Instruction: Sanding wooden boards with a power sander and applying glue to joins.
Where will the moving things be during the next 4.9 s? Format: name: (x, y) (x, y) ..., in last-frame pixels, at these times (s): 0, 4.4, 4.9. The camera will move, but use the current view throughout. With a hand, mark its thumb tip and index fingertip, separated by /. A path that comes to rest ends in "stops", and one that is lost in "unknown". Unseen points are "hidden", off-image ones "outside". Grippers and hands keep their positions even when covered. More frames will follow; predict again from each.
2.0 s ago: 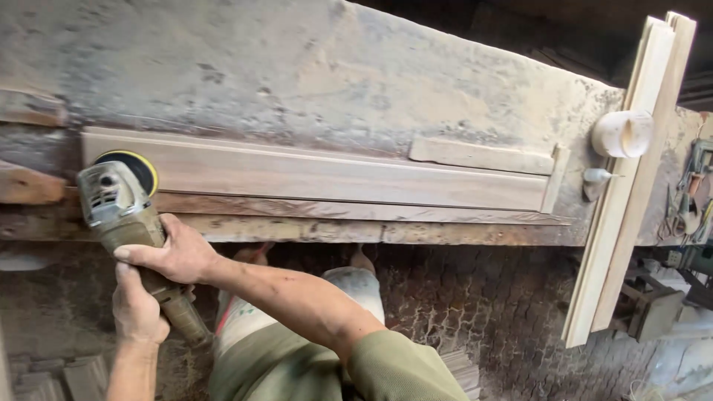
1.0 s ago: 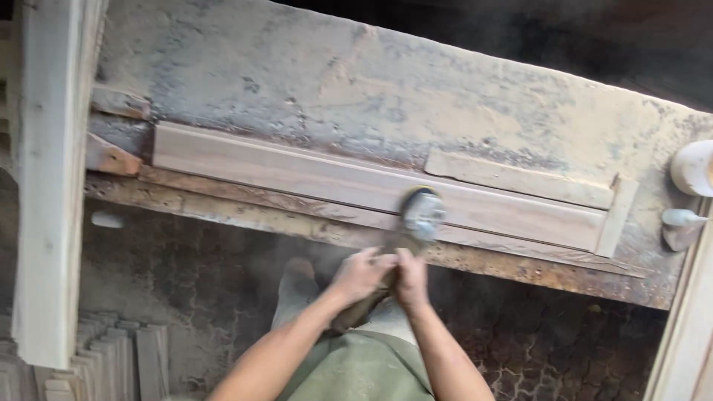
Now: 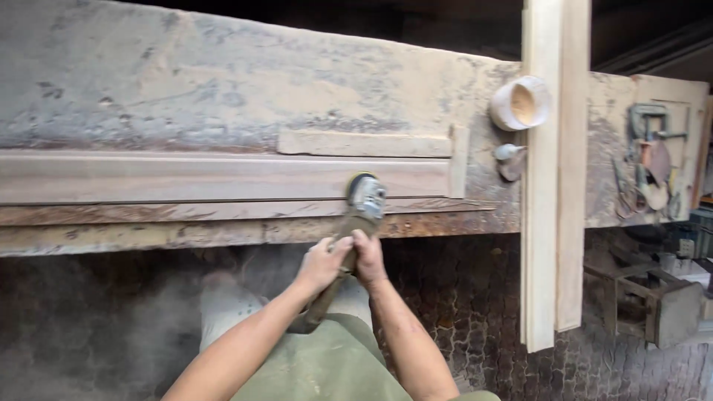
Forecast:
angle grinder sander: (354, 228) (522, 216) (522, 216)
grooved wooden board with a crack: (573, 156) (565, 165) (560, 173)
right hand: (356, 234)/(349, 235) (558, 255)/(585, 251) (559, 262)/(588, 243)

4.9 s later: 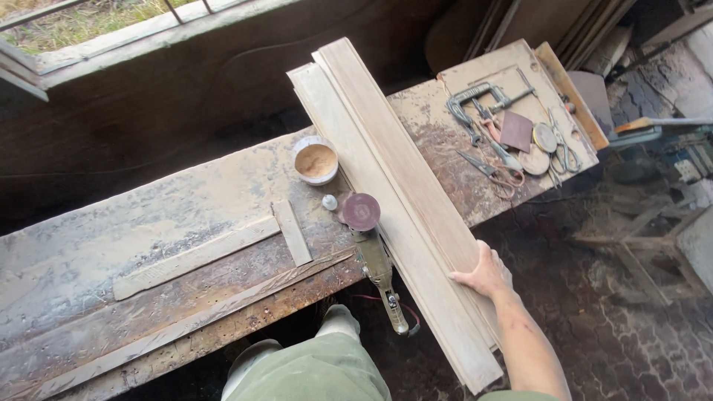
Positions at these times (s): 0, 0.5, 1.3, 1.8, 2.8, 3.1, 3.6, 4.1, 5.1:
grooved wooden board with a crack: (412, 189) (414, 206) (135, 227) (118, 273) (96, 337) (101, 340) (88, 346) (101, 334) (154, 321)
small white glue bottle: (330, 203) (330, 203) (330, 203) (330, 203) (330, 203) (330, 203) (330, 203) (330, 203) (286, 263)
right hand: (451, 276)/(479, 241) (457, 309)/(476, 279) (280, 369)/(317, 319) outside/(195, 378) outside (260, 394)/(279, 377) (261, 282)/(257, 253) (274, 276)/(259, 241) (277, 267)/(284, 256)

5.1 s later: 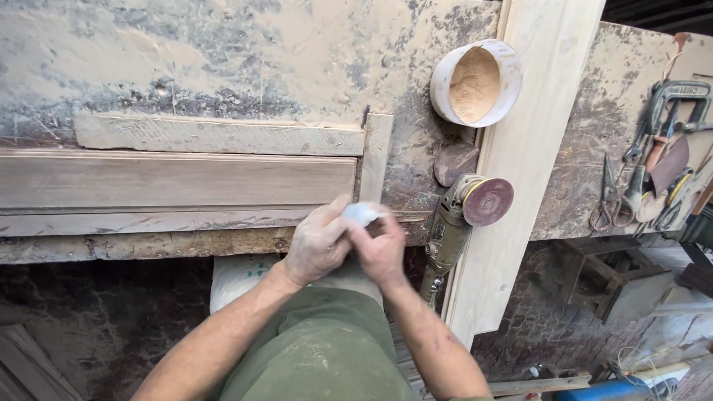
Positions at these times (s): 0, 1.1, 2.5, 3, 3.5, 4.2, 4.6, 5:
small white glue bottle: (360, 215) (317, 197) (247, 196) (217, 169) (222, 165) (238, 172) (237, 175) (235, 183)
round sanding pad: (455, 164) (455, 164) (455, 164) (449, 171) (395, 173) (342, 177) (326, 201) (331, 196)
left hand: (361, 227)/(344, 228) (323, 202)/(309, 214) (256, 206)/(246, 193) (227, 181)/(216, 170) (230, 177)/(221, 170) (244, 184)/(244, 167) (238, 189)/(238, 173) (235, 192)/(236, 177)
right hand: (350, 219)/(362, 205) (475, 134)/(487, 118) (349, 182)/(345, 175) (444, 175)/(459, 149) (381, 186)/(379, 168) (322, 191)/(323, 172) (315, 204)/(316, 188) (320, 202)/(321, 184)

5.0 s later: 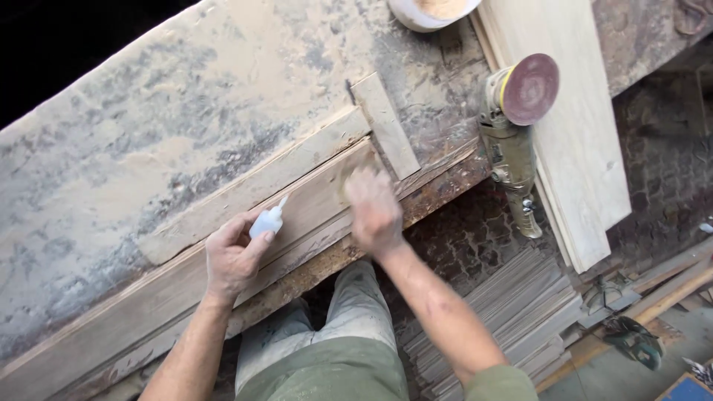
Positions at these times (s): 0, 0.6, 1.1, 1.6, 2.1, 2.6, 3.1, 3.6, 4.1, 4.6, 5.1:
small white glue bottle: (267, 223) (264, 216) (269, 216) (352, 181) (361, 176) (341, 185) (335, 193) (312, 209) (200, 242) (204, 239) (276, 229)
round sanding pad: (359, 182) (318, 202) (359, 151) (460, 125) (452, 119) (447, 118) (446, 118) (447, 118) (334, 203) (270, 237) (473, 85)
left hand: (274, 230)/(267, 217) (271, 225)/(265, 208) (280, 226)/(270, 208) (359, 188)/(344, 194) (367, 180)/(353, 190) (349, 189)/(336, 202) (343, 196)/(332, 208) (319, 211)/(310, 219) (201, 245)/(197, 252) (205, 244)/(202, 256) (295, 234)/(278, 224)
right hand: (354, 193)/(345, 176) (326, 208)/(312, 197) (360, 175)/(345, 161) (448, 148)/(444, 134) (441, 137)/(437, 121) (441, 137)/(435, 120) (439, 136)/(434, 119) (438, 136)/(435, 119) (343, 211)/(326, 202) (279, 251)/(244, 245) (366, 193)/(381, 139)

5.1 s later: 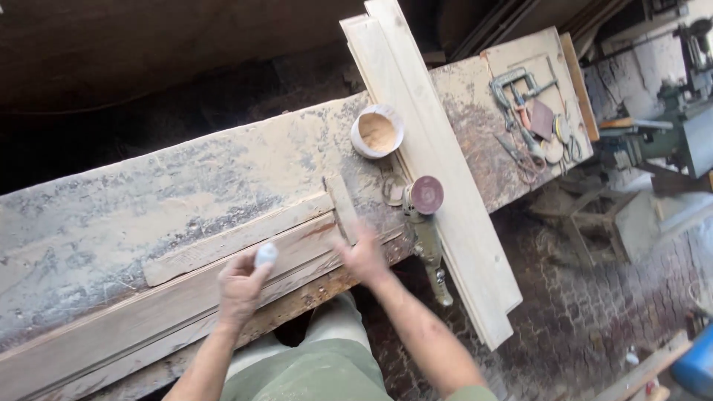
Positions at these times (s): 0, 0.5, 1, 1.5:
small white glue bottle: (265, 256) (353, 182) (377, 138) (377, 138)
left hand: (276, 263)/(266, 256) (358, 231)/(340, 221) (232, 278)/(193, 273) (233, 287)/(200, 276)
right hand: (327, 246)/(340, 214) (342, 194)/(352, 172) (400, 147)/(410, 123) (417, 228)/(438, 213)

